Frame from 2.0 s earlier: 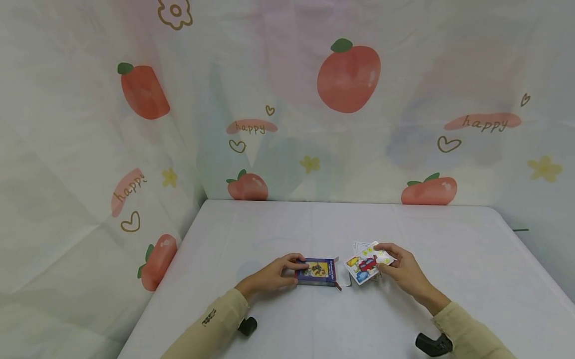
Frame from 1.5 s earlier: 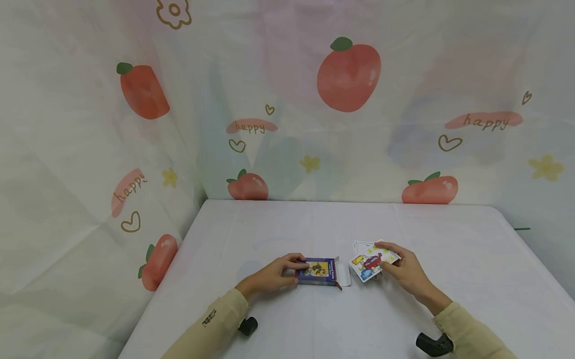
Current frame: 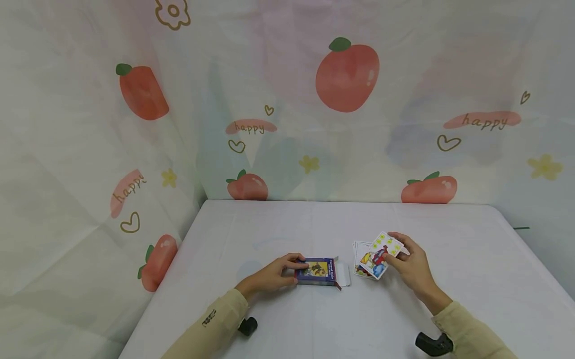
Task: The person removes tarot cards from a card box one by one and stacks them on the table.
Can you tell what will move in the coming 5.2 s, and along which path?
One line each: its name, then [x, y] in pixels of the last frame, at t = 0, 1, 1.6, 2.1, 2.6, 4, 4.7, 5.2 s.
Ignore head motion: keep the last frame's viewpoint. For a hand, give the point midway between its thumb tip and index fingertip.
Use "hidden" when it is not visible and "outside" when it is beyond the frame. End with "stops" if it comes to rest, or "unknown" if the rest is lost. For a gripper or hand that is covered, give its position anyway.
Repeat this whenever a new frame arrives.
tarot card with red figure and yellow stars: [381, 255] [379, 256] [378, 254] [375, 256] [372, 257] stops
right hand: [395, 243] [391, 245] [390, 247] [388, 249] [386, 251] [382, 254] stops

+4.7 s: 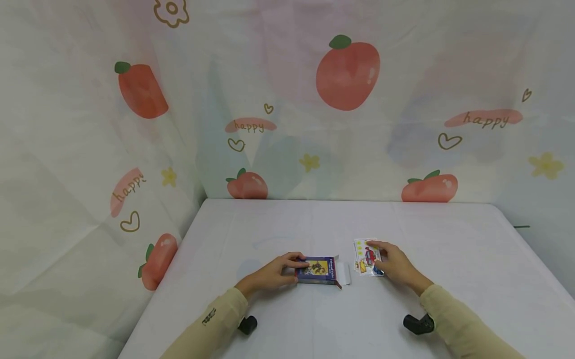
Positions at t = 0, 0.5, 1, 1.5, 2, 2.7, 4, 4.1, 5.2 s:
right hand: [380, 253] [379, 252] [380, 251] [379, 253] [380, 253] [379, 250] [362, 257] [362, 258] [350, 263]

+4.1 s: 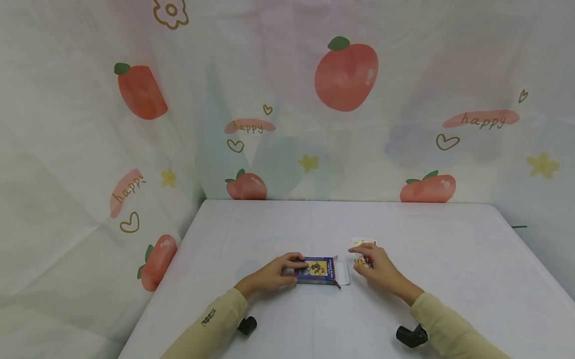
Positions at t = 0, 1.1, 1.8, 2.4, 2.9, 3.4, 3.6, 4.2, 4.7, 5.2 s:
right hand: [361, 258] [349, 263] [345, 260] [346, 265] [342, 267] [342, 267] [342, 267] [345, 269] stops

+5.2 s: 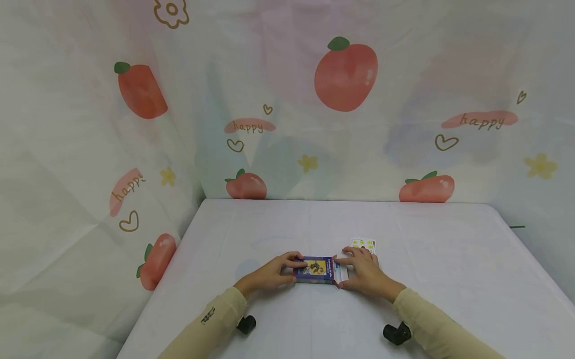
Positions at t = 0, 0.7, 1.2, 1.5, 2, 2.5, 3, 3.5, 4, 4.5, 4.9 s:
right hand: [345, 271] [349, 271] [352, 270] [354, 271] [357, 270] [358, 269] [360, 266] [360, 263] [363, 262] stops

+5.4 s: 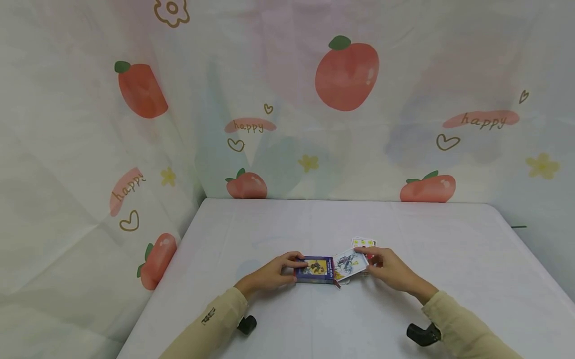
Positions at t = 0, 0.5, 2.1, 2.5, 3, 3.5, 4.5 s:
tarot card with pale blue knight: [349, 263] [352, 261] [365, 260] [368, 258] [372, 256] stops
right hand: [370, 259] [372, 254] [381, 242] [382, 242] [384, 238] stops

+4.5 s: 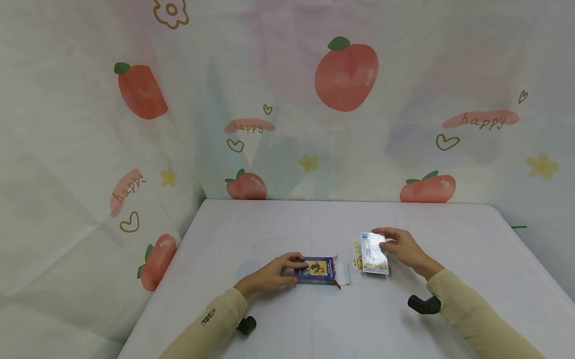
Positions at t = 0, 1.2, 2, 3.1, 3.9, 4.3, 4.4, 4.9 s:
tarot card with pale blue knight: [375, 253] [368, 254] [368, 254] [365, 250] [362, 248] [368, 259] stops
right hand: [384, 238] [379, 243] [376, 240] [366, 249] [367, 247] [370, 240] [371, 239] [372, 234]

